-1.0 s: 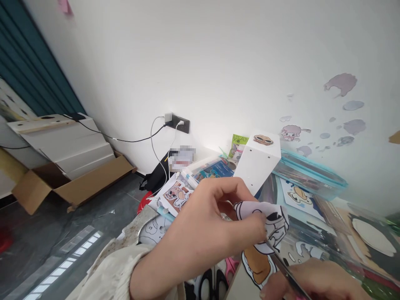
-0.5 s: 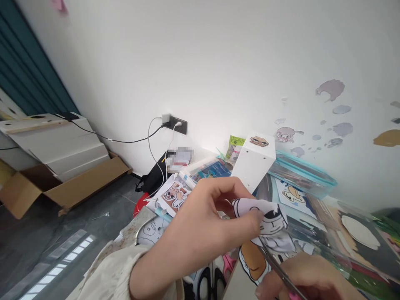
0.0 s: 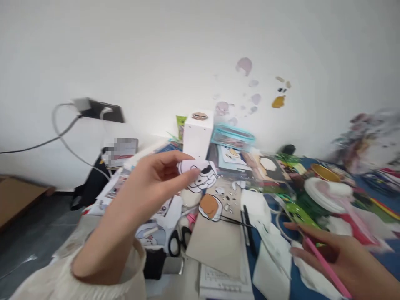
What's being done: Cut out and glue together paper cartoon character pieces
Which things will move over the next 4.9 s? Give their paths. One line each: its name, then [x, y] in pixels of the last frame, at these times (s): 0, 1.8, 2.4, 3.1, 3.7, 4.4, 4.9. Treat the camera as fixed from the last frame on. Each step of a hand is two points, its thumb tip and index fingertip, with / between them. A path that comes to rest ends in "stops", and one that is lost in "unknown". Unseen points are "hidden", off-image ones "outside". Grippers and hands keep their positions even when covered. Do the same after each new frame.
white cartoon character cutout: [199, 175] [227, 241] stops
left hand: [206, 173]/[200, 171] [225, 261]/[229, 252] [226, 264]/[229, 251] [228, 265]/[228, 251] [229, 266]/[227, 252] [228, 267]/[229, 249] [227, 264]/[230, 247]

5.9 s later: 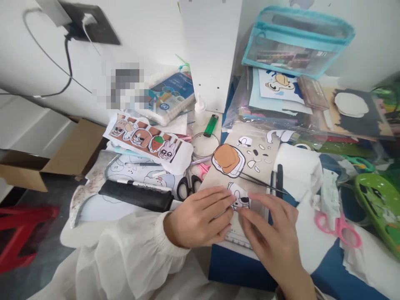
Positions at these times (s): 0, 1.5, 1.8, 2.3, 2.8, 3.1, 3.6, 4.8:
left hand: [229, 223]/[233, 213] [227, 225]/[233, 214] [221, 217]/[230, 209] [203, 215]/[218, 214] [200, 216]/[217, 220] [201, 211]/[218, 213] [203, 209]/[215, 213] unknown
right hand: [247, 215]/[242, 212] [285, 211]/[280, 206] [270, 180]/[266, 177] [260, 171]/[253, 171] [265, 170]/[259, 169] [261, 174]/[255, 174] [286, 189]/[280, 185] outside

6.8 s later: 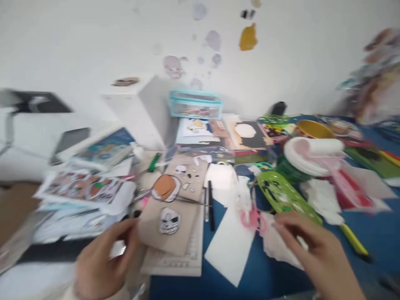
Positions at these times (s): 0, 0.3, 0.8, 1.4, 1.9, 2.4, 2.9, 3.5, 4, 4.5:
tiny plain white piece: [273, 220] [167, 241] [154, 204] [157, 210] [151, 207] [144, 201] [146, 203] [146, 201] [145, 204] [144, 206]
small black-outlined paper piece: [191, 190] [191, 190] [191, 190] [191, 190] [191, 192] [155, 205] [153, 204] [152, 203] [151, 206] [150, 207]
left hand: [134, 231]/[136, 226] [157, 245]/[169, 239] [151, 200]/[154, 208] [157, 207]/[157, 217] [151, 204]/[152, 213] [143, 200]/[145, 203] [142, 202]/[143, 208] [143, 201]/[141, 206] [143, 201]/[140, 208] [141, 204]/[145, 207]
right hand: [272, 223]/[271, 224] [174, 243]/[171, 254] [157, 212]/[154, 205] [183, 198]/[180, 193] [190, 195]/[190, 194] [157, 215]/[142, 208] [153, 215]/[145, 208] [156, 214]/[144, 207] [155, 211]/[141, 200] [155, 212]/[139, 202]

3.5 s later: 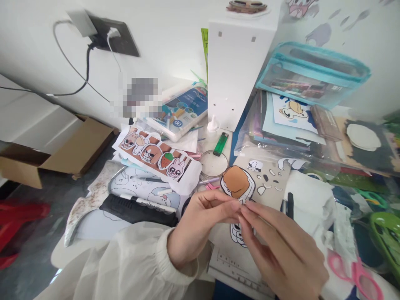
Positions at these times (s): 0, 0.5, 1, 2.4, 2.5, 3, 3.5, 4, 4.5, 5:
tiny plain white piece: [242, 204] [244, 209] [247, 214] [249, 221] [249, 220] hidden hidden hidden hidden hidden
small black-outlined paper piece: [244, 205] [246, 211] [248, 215] [250, 221] [250, 221] [251, 223] [252, 256] [247, 280] [243, 275] [238, 271]
left hand: [242, 205]/[240, 210] [245, 207]/[243, 216] [249, 213]/[249, 217] [250, 220]/[251, 218] [250, 219]/[250, 215] [253, 220]/[252, 221] [263, 262]/[254, 262] outside/[246, 296] outside/[243, 291] [247, 296]/[239, 297]
right hand: [248, 222]/[244, 213] [248, 218]/[245, 206] [252, 222]/[251, 212] [259, 224]/[255, 220] [260, 226]/[256, 221] [256, 228]/[257, 222] [261, 265]/[256, 261] [255, 292]/[246, 290] [246, 280]/[249, 294] [246, 291]/[238, 274]

